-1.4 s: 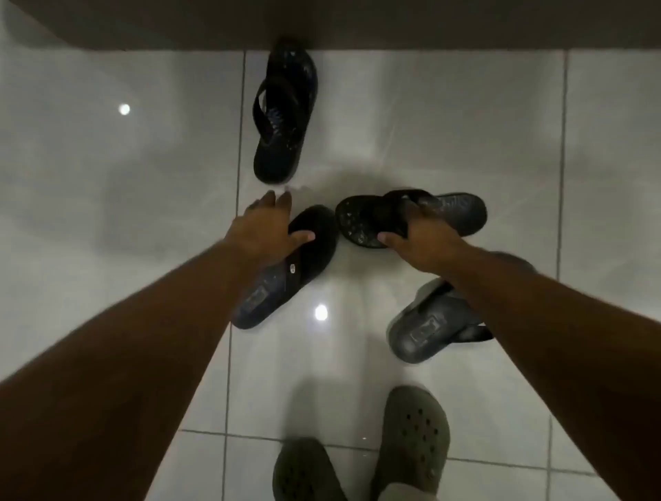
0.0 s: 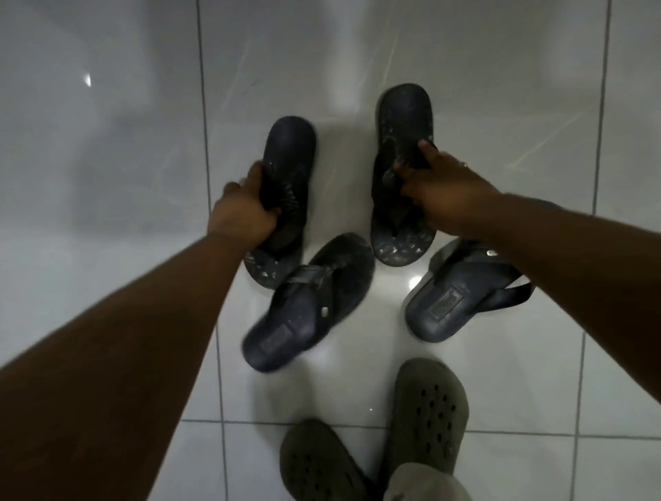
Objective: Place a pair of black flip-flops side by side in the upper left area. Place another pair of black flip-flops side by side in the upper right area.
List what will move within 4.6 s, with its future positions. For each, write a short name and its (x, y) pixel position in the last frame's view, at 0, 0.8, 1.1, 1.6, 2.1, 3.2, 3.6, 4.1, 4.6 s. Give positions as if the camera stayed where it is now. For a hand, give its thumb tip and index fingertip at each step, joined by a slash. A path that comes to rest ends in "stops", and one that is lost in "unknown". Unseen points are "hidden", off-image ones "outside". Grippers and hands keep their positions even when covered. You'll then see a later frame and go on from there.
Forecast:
patterned black flip-flop: (282, 201) (260, 220) stops
patterned black flip-flop: (403, 175) (327, 209) (320, 212) stops
black flip-flop with silver badge: (308, 302) (308, 302) (308, 302) (308, 302) (389, 372) (452, 323) (439, 357) (438, 275) (456, 272)
black flip-flop with silver badge: (480, 273) (480, 273) (480, 273) (480, 273) (491, 274) (499, 205) (509, 205) (509, 193) (486, 215)
left hand: (279, 211)/(258, 162) (258, 225)/(238, 188) (264, 224)/(246, 186) (311, 320)/(262, 303) (395, 384)/(376, 343) (460, 320)/(429, 309) (439, 382)/(425, 406) (465, 309)/(417, 285) (470, 323)/(450, 264)
right hand: (418, 201)/(399, 167) (347, 240)/(332, 229) (338, 245)/(323, 232) (423, 282)/(401, 227) (513, 310)/(471, 259) (559, 285)/(562, 275) (549, 321)/(567, 281) (533, 283)/(542, 251) (537, 313)/(564, 257)

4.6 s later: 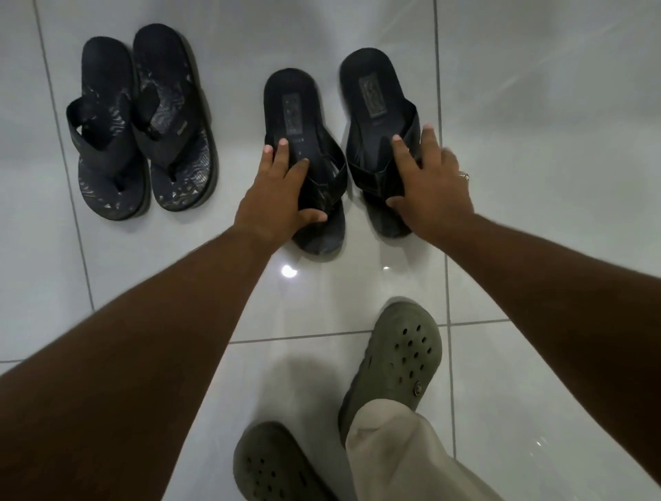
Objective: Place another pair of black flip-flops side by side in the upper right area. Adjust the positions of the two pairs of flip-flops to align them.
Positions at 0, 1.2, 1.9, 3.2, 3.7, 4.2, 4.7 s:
patterned black flip-flop: (108, 129) (90, 122) outside outside hidden hidden hidden
patterned black flip-flop: (172, 118) (153, 113) outside outside hidden hidden hidden
black flip-flop with silver badge: (306, 163) (273, 93) hidden (296, 126) (409, 169) (496, 163) (508, 151)
black flip-flop with silver badge: (382, 143) (433, 139) (433, 139) (403, 136) (461, 153) (513, 152) (536, 142)
left hand: (323, 213)/(302, 158) (119, 180)/(112, 107) outside (288, 180)/(300, 130) (404, 210)/(414, 164) (482, 216)/(495, 158) (503, 202)/(520, 135)
right hand: (390, 199)/(401, 135) (166, 165)/(154, 95) (34, 210)/(14, 163) (362, 182)/(368, 132) (475, 212)/(476, 161) (552, 205)/(557, 154) (550, 188)/(583, 120)

